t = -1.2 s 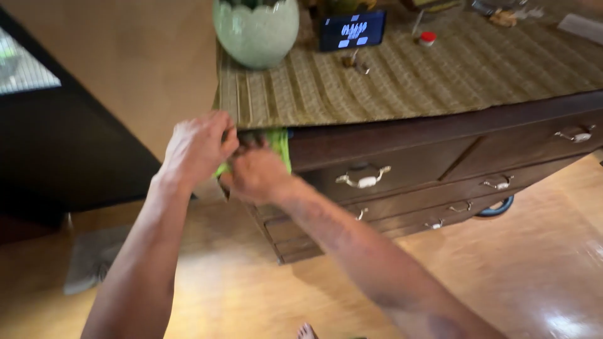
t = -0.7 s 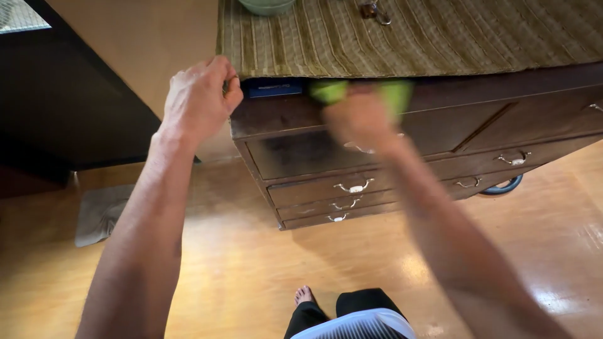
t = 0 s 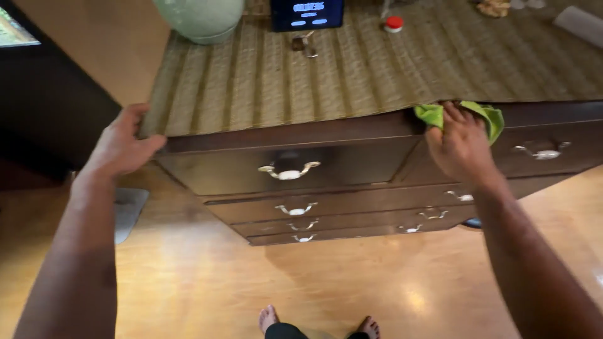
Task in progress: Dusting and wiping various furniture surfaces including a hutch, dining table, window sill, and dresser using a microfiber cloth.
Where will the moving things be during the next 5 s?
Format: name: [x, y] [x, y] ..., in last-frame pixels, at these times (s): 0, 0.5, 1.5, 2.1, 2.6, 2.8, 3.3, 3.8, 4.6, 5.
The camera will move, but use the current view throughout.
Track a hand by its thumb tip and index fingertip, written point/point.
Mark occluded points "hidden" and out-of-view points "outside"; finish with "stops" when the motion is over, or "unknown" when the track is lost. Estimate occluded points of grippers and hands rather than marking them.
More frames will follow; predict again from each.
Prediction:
green microfiber cloth: [462, 118] [364, 130] [535, 118] outside [320, 195] [405, 125] [479, 11] outside [437, 30] [457, 43]
left hand: [159, 137]/[147, 114] [179, 130]/[147, 117] [337, 117]/[314, 100] [427, 134]/[402, 106] [285, 145]/[260, 122] [288, 146]/[262, 122] [344, 109]/[321, 91] [348, 106]/[327, 89] stops
right hand: [427, 131]/[427, 112] [349, 156]/[351, 121] [511, 149]/[521, 108] outside [346, 170]/[328, 167] [448, 93]/[419, 89] [457, 12]/[465, 1] outside [452, 43]/[438, 31] [474, 60]/[467, 41]

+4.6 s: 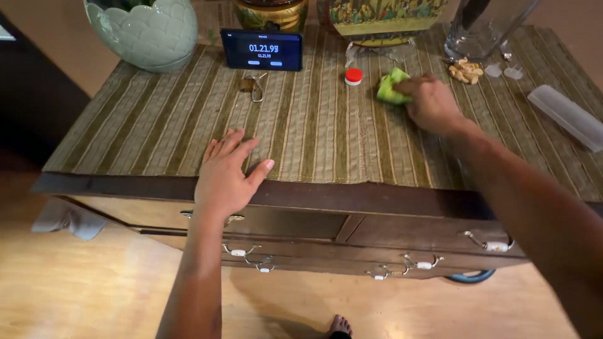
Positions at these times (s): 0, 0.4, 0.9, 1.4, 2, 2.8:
green microfiber cloth: [395, 87] [415, 103] [371, 151] [322, 153] [270, 131] [159, 74]
left hand: [270, 162]/[255, 139] [273, 164]/[258, 140] [273, 165]/[259, 140] [253, 181]/[248, 166] [139, 171]/[129, 148] [57, 171]/[57, 157]
right hand: [408, 103]/[396, 88] [430, 124]/[425, 103] [385, 172]/[374, 144] [338, 167]/[317, 145] [282, 146]/[267, 126] [170, 92]/[158, 74]

